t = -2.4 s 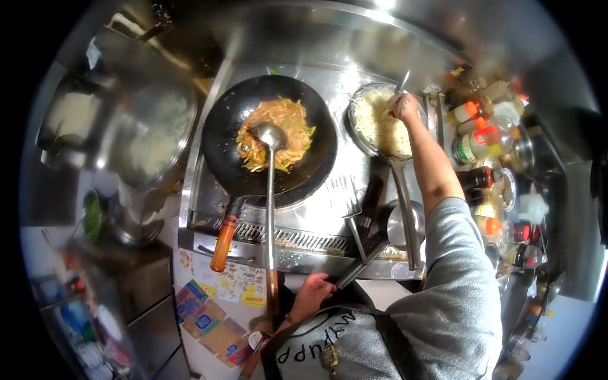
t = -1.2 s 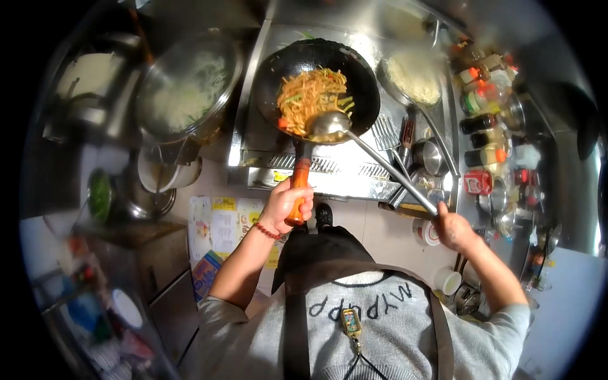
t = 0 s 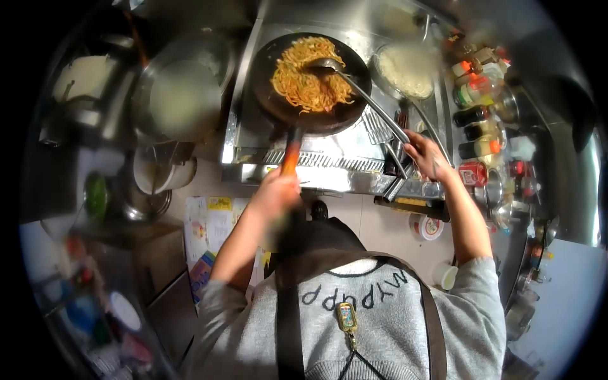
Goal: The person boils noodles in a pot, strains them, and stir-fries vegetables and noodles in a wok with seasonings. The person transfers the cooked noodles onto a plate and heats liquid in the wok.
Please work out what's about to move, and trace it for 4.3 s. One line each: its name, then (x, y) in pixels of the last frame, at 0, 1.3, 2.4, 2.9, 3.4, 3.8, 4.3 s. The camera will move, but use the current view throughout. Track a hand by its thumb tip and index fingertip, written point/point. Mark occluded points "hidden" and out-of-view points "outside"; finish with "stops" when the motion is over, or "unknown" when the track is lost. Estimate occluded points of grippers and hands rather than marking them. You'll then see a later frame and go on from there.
black wok with wooden handle: (312, 85) (313, 76) (311, 78) (283, 97) (140, 282) (123, 344) (120, 345)
long metal ladle with wooden handle: (371, 103) (352, 112) (343, 99) (328, 145) (186, 262) (131, 310) (113, 299)
stir-fried noodles with vegetables: (311, 76) (314, 73) (304, 77) (257, 106) (144, 288) (123, 335) (117, 328)
left hand: (297, 179)/(296, 176) (315, 148)/(314, 149) (312, 144)/(313, 146) (287, 204)/(283, 204) (206, 346)/(202, 343) (161, 361)/(159, 359) (138, 350)/(135, 348)
right hand: (409, 144)/(408, 126) (363, 142)/(364, 141) (380, 137)/(379, 127) (366, 171)/(351, 175) (196, 283)/(197, 286) (127, 324)/(133, 327) (108, 309)/(111, 309)

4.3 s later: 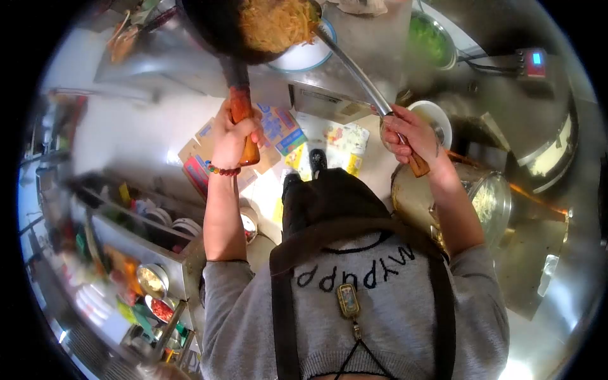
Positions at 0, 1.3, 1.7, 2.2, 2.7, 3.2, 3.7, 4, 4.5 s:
black wok with wooden handle: (245, 24) (231, 20) (231, 8) outside outside (455, 274) (440, 327) (439, 319) (439, 316)
long metal ladle with wooden handle: (357, 76) (355, 47) (361, 28) (343, 53) (392, 159) (423, 276) (426, 336) stops
stir-fried noodles with vegetables: (276, 23) (297, 40) (298, 37) (295, 46) stops
left hand: (254, 121)/(253, 102) (255, 108)/(250, 81) (251, 106)/(247, 77) (245, 101)/(239, 77) (233, 127)/(229, 106) (391, 332)/(402, 327) (417, 355)/(419, 353) (409, 348)/(412, 342) (403, 366)/(397, 367)
right hand: (388, 119)/(377, 116) (408, 97)/(401, 71) (395, 70)/(392, 43) (397, 115)/(396, 87) (376, 204)/(389, 177) (412, 347)/(413, 340) (388, 370)/(387, 368) (395, 369)/(392, 367) (375, 358)/(374, 355)

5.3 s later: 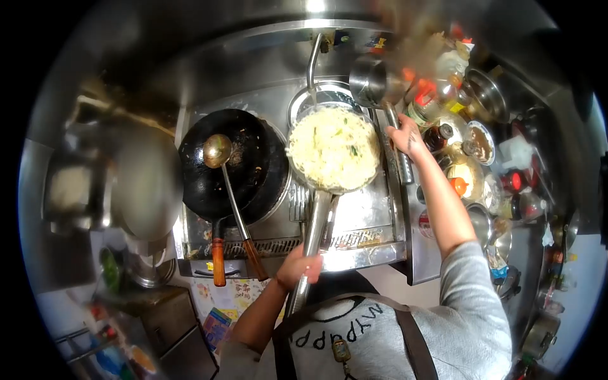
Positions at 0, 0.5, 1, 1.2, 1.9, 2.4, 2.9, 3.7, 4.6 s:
long-handled strainer of boiled noodles: (333, 150) (332, 159) (329, 145) (328, 125) (329, 119) stops
small steel saucepan: (374, 82) (333, 104) (342, 80) (351, 70) (272, 149) (215, 176) (211, 167) (297, 275) hidden
left hand: (322, 259)/(318, 253) (318, 274)/(313, 268) (316, 256)/(314, 251) (326, 212)/(326, 213) (242, 260)/(231, 248) (208, 277)/(200, 267) (218, 289)/(209, 279) (230, 368)/(231, 367) (153, 368)/(154, 367)
right hand: (389, 128)/(392, 125) (360, 124)/(362, 124) (372, 101)/(365, 106) (380, 100)/(373, 105) (333, 199)/(327, 197) (262, 209)/(268, 211) (285, 197)/(276, 171) (275, 294)/(281, 289) (133, 351)/(135, 348)

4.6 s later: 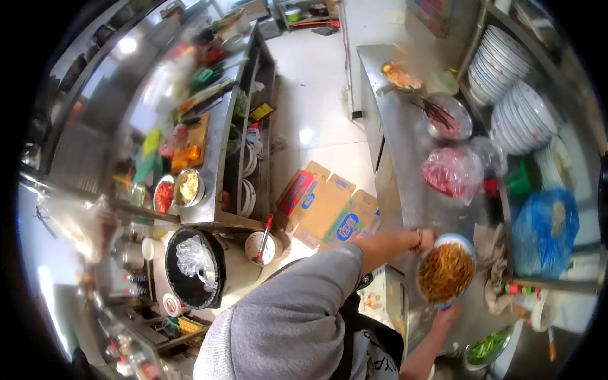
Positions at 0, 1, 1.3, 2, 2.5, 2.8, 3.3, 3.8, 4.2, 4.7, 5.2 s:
white plate with blue rim: (447, 271) (253, 60) (220, 64) (169, 99) hidden hidden hidden (164, 109) (164, 109) hidden hidden
stir-fried noodles with vegetables: (446, 272) (253, 59) (221, 63) (168, 100) hidden hidden hidden (164, 109) (164, 109) hidden hidden
left hand: (435, 250)/(438, 244) (247, 93)/(251, 82) (213, 85)/(211, 84) (165, 107)/(165, 106) (166, 118)/(167, 119) (167, 99)/(167, 102) (244, 102)/(245, 109) (280, 199)/(282, 207) (235, 281)/(235, 289) (298, 370)/(302, 365) outside
right hand: (458, 298)/(456, 294) (284, 49)/(289, 50) (225, 33)/(222, 27) (249, 49)/(252, 49) (240, 52)/(244, 53) (235, 47)/(237, 48) (229, 56)/(226, 60) (221, 130)/(215, 143) (203, 211)/(205, 227) (191, 351)/(192, 359) outside

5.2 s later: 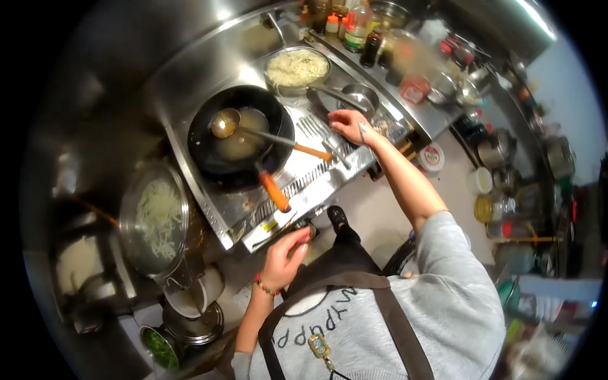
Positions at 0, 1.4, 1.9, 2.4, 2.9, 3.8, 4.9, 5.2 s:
long metal ladle with wooden handle: (271, 137) (271, 137) (271, 137) (271, 137) (237, 168) (219, 180) (240, 222) (239, 223)
dark bamboo wok brush: (321, 106) (321, 106) (321, 106) (321, 106) (329, 123) (239, 124) (235, 132) (221, 129)
left hand: (304, 247)/(306, 231) (317, 217)/(313, 219) (324, 210)/(318, 209) (329, 184)/(324, 178) (258, 192)/(254, 187) (229, 240)/(210, 222) (296, 250)/(285, 246) (291, 256)/(281, 252)
right hand: (334, 126)/(330, 116) (290, 102)/(289, 97) (294, 103)/(290, 101) (297, 53)/(286, 47) (339, 141)/(341, 124) (244, 123)/(245, 118) (244, 135)/(235, 130) (231, 135)/(228, 126)

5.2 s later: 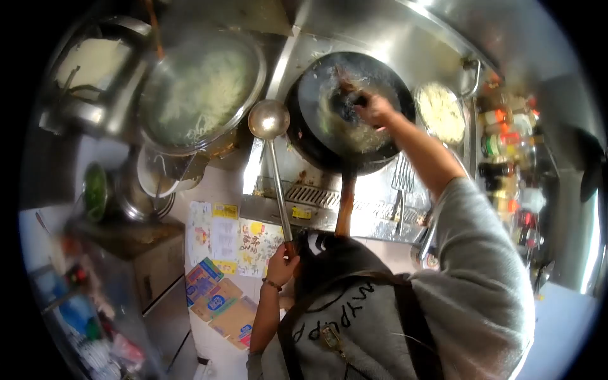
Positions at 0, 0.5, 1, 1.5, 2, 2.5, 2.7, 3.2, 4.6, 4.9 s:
black wok with wooden handle: (351, 109) (353, 107) (354, 108) (353, 108) (353, 107) (353, 109) (353, 108) (354, 109) (378, 103) (394, 100)
dark bamboo wok brush: (351, 92) (327, 116) (386, 120) (374, 103) (386, 147) (376, 131) (379, 119) (321, 115) (394, 117) (403, 155)
left hand: (297, 258)/(290, 244) (350, 222)/(344, 211) (346, 227)/(340, 219) (349, 226)/(343, 217) (351, 226)/(344, 215) (350, 225)/(345, 216) (350, 226)/(346, 214) (351, 225)/(347, 217) (395, 231)/(390, 215) (386, 232)/(388, 218)
right hand: (358, 110)/(362, 99) (330, 124)/(329, 114) (402, 137)/(394, 127) (387, 121)/(387, 118) (407, 143)/(394, 135) (389, 131)/(381, 123) (392, 132)/(384, 126) (332, 115)/(326, 111) (422, 156)/(408, 149) (421, 177)/(418, 171)

